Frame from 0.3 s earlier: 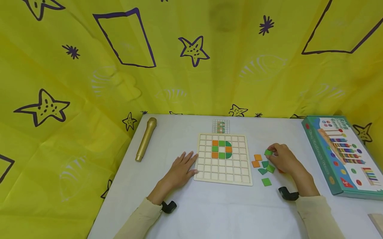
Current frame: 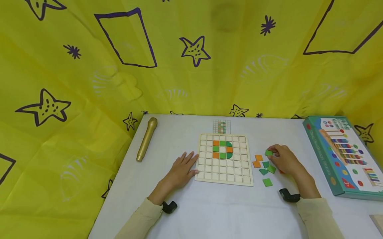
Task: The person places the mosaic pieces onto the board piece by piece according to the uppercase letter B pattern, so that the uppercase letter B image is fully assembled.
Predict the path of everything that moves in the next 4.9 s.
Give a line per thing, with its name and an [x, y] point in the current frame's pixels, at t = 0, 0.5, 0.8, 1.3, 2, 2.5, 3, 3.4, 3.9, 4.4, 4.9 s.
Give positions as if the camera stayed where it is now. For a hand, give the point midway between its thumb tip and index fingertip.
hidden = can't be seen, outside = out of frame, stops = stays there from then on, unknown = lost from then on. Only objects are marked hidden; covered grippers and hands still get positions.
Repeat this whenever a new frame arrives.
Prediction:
green square tile: [269, 153] [257, 148] [235, 151] [218, 161] stops
orange square tile: [259, 158] [259, 158] [259, 158] [259, 158] [259, 158] [259, 158] [259, 158] [258, 157] [256, 153] [255, 154] [232, 160]
right hand: [272, 154] [259, 148] [238, 151] [219, 162] [219, 165] [234, 159] [260, 156] [262, 157] [258, 154] [257, 155] [235, 160]

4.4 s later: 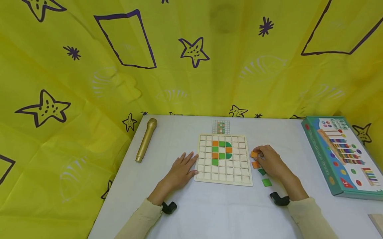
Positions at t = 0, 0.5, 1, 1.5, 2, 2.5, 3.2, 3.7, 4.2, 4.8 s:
orange square tile: [254, 155] [231, 160] [223, 163] stops
teal quarter-circle tile: [265, 164] [265, 164] [265, 164] [265, 164] [265, 164] [265, 164] [265, 160] [263, 158] [262, 157] [252, 157]
right hand: [256, 155] [234, 160] [225, 164] [225, 165] [239, 162] [264, 160] [264, 160] [266, 159] [264, 158] [253, 159]

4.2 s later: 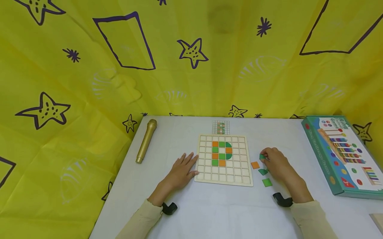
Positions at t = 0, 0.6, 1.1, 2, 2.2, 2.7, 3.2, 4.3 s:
teal quarter-circle tile: [262, 157] [252, 157] [233, 160] [229, 163] stops
orange square tile: [282, 170] [282, 170] [282, 170] [282, 170] [282, 170] [282, 170] [282, 170] [279, 161]
right hand: [264, 158] [253, 159] [235, 162] [231, 167] [231, 167] [245, 164] [282, 166] [283, 161]

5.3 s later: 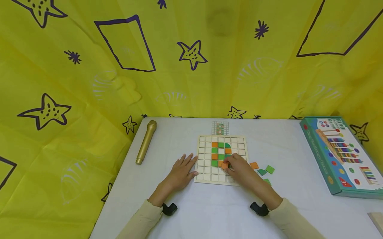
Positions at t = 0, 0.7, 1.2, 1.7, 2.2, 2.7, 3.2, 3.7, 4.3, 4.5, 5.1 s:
orange square tile: [224, 166] [214, 170] stops
green square tile: [270, 170] [270, 170] [270, 170] [270, 170] [270, 169] [270, 165] [266, 163] [243, 165] [230, 170] stops
right hand: [227, 167] [218, 173] [218, 173] [248, 165] [276, 169] [273, 166] [269, 163] [246, 165] [233, 174] [233, 174] [242, 167]

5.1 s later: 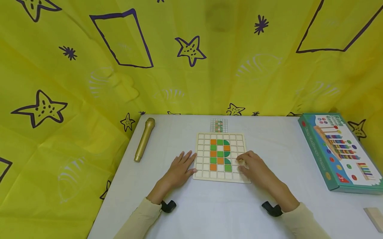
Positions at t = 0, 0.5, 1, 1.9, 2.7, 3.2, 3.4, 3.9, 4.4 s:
green square tile: [265, 179] [265, 179] [263, 177] [246, 170] [213, 174] stops
right hand: [241, 164] [265, 169] [266, 180] [249, 171] [217, 177] [217, 178] [217, 179] [234, 166] [255, 164]

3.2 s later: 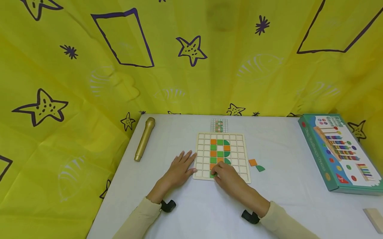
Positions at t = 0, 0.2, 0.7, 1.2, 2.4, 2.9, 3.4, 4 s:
orange square tile: [253, 163] [253, 163] [253, 163] [253, 162] [251, 161] [230, 169] [221, 174] [220, 174]
right hand: [217, 178] [217, 179] [234, 166] [255, 164] [253, 163] [233, 170] [224, 177] [224, 179]

